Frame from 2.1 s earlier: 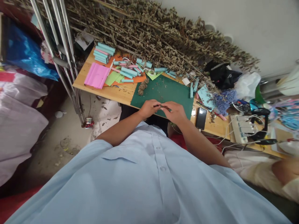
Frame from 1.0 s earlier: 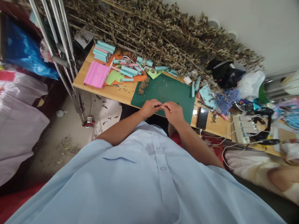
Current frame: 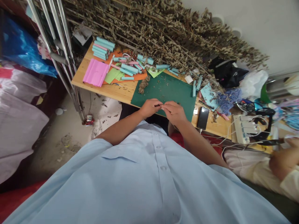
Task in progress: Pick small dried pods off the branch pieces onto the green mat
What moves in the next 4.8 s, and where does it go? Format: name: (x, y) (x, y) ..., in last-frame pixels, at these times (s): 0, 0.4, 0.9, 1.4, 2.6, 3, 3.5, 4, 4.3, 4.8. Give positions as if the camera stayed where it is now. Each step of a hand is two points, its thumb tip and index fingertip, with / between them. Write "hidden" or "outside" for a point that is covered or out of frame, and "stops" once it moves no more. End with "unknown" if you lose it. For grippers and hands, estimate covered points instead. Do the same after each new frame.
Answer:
right hand: (163, 108)/(159, 108) (163, 107)/(159, 108) (166, 106)/(163, 104) (164, 108)/(162, 105) (164, 109)/(160, 107) (164, 108)/(160, 109) (166, 106)/(162, 106) (184, 107)/(183, 106) (180, 105)/(179, 101) (176, 103)/(175, 97)

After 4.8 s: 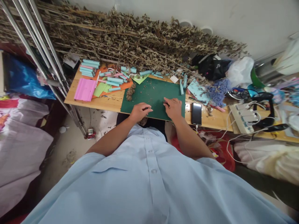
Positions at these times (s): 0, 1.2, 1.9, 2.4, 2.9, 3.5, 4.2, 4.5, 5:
small pink paper tube: (149, 108) (150, 109) (150, 109) (150, 109) (150, 109) (150, 109) (143, 104) (141, 98) (146, 104)
left hand: (152, 110)/(151, 110) (153, 111)/(152, 110) (153, 110)/(151, 110) (153, 111)/(151, 110) (153, 111)/(151, 110) (152, 111)/(152, 111) (143, 95)/(144, 101) (139, 89)/(143, 99) (150, 102)/(147, 104)
right hand: (165, 104)/(163, 99) (163, 110)/(160, 109) (164, 111)/(161, 107) (163, 110)/(160, 109) (163, 109)/(160, 109) (154, 108)/(152, 108) (158, 110)/(157, 109) (160, 111)/(159, 109) (164, 110)/(163, 108)

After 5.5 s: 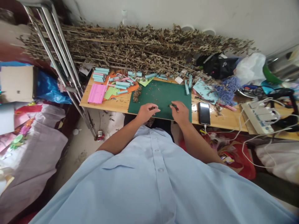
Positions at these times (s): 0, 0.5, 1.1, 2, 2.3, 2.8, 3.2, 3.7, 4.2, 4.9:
small pink paper tube: (156, 109) (162, 115) (168, 117) (175, 118) (175, 118) (171, 119) (146, 113) (144, 109) stops
left hand: (160, 110)/(158, 109) (167, 109)/(163, 112) (174, 110)/(170, 115) (181, 111)/(176, 114) (180, 111)/(176, 116) (176, 114)/(172, 118) (149, 109)/(147, 112) (146, 108)/(145, 112) (147, 110)/(146, 113) (147, 111)/(146, 113)
right hand: (171, 106)/(170, 103) (160, 121)/(167, 102) (164, 125)/(170, 105) (170, 126)/(182, 106) (169, 126)/(179, 108) (167, 125)/(178, 108) (161, 123)/(159, 113) (151, 110)/(149, 102) (152, 110)/(150, 104) (159, 96)/(156, 90)

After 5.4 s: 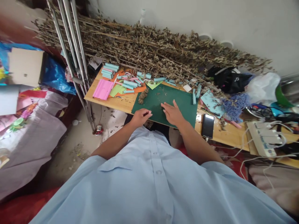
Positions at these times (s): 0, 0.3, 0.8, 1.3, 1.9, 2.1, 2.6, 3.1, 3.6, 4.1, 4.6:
small pink paper tube: (149, 113) (150, 113) (149, 112) (150, 113) (150, 113) (150, 113) (150, 113) (150, 113) (157, 109) stops
left hand: (151, 114)/(150, 116) (152, 114)/(150, 116) (152, 114)/(150, 116) (152, 114)/(150, 116) (152, 114)/(150, 116) (152, 114)/(150, 116) (152, 114)/(150, 116) (152, 114)/(150, 116) (158, 110)/(157, 111) stops
right hand: (165, 110)/(161, 104) (165, 113)/(162, 106) (164, 114)/(162, 106) (165, 114)/(161, 107) (161, 109)/(156, 105) (161, 108)/(157, 105) (161, 109)/(159, 107) (163, 111)/(158, 109) (163, 111)/(159, 110) (162, 108)/(160, 108) (161, 109)/(156, 109)

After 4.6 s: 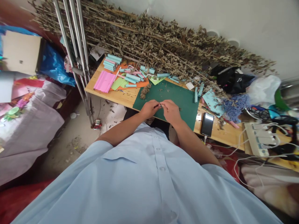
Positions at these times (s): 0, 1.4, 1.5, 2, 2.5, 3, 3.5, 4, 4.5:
left hand: (161, 107)/(159, 109) (159, 107)/(160, 103) stops
right hand: (163, 105)/(158, 105) (162, 106)/(160, 104) (162, 106)/(160, 104) (162, 106)/(162, 102) (163, 105)/(165, 102) (164, 105)/(164, 102) (163, 107)/(162, 102) (165, 106)/(165, 103) (165, 107)/(164, 104)

